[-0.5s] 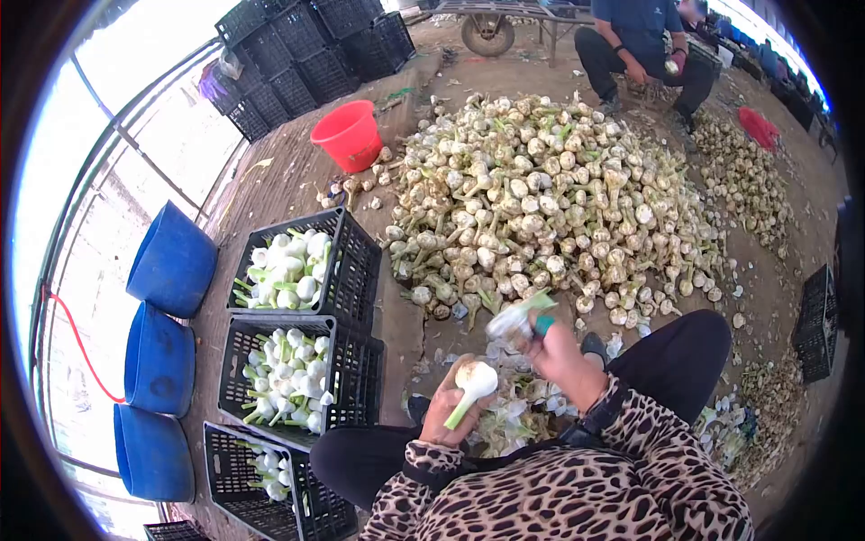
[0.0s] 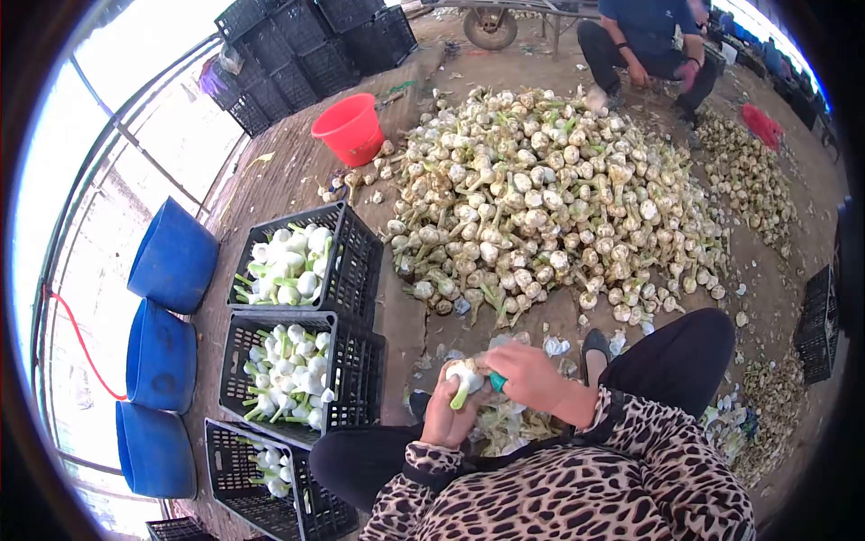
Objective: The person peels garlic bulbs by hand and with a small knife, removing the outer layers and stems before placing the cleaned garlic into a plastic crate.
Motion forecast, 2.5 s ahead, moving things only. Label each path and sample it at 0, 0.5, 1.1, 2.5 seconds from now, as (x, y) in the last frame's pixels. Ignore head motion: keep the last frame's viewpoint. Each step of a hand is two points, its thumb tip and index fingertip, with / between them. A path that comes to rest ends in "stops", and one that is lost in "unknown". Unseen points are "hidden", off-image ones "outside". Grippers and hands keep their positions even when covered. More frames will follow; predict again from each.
white garlic bulb with green stem: (464, 377) (487, 398) (303, 413) hidden
small knife with teal handle: (497, 381) (526, 360) (516, 372) (497, 363)
left hand: (453, 375)/(464, 360) (493, 409)/(482, 370) (304, 420)/(312, 404) (471, 350)/(470, 337)
right hand: (497, 377)/(486, 363) (533, 351)/(536, 345) (509, 375)/(512, 370) (482, 356)/(488, 328)

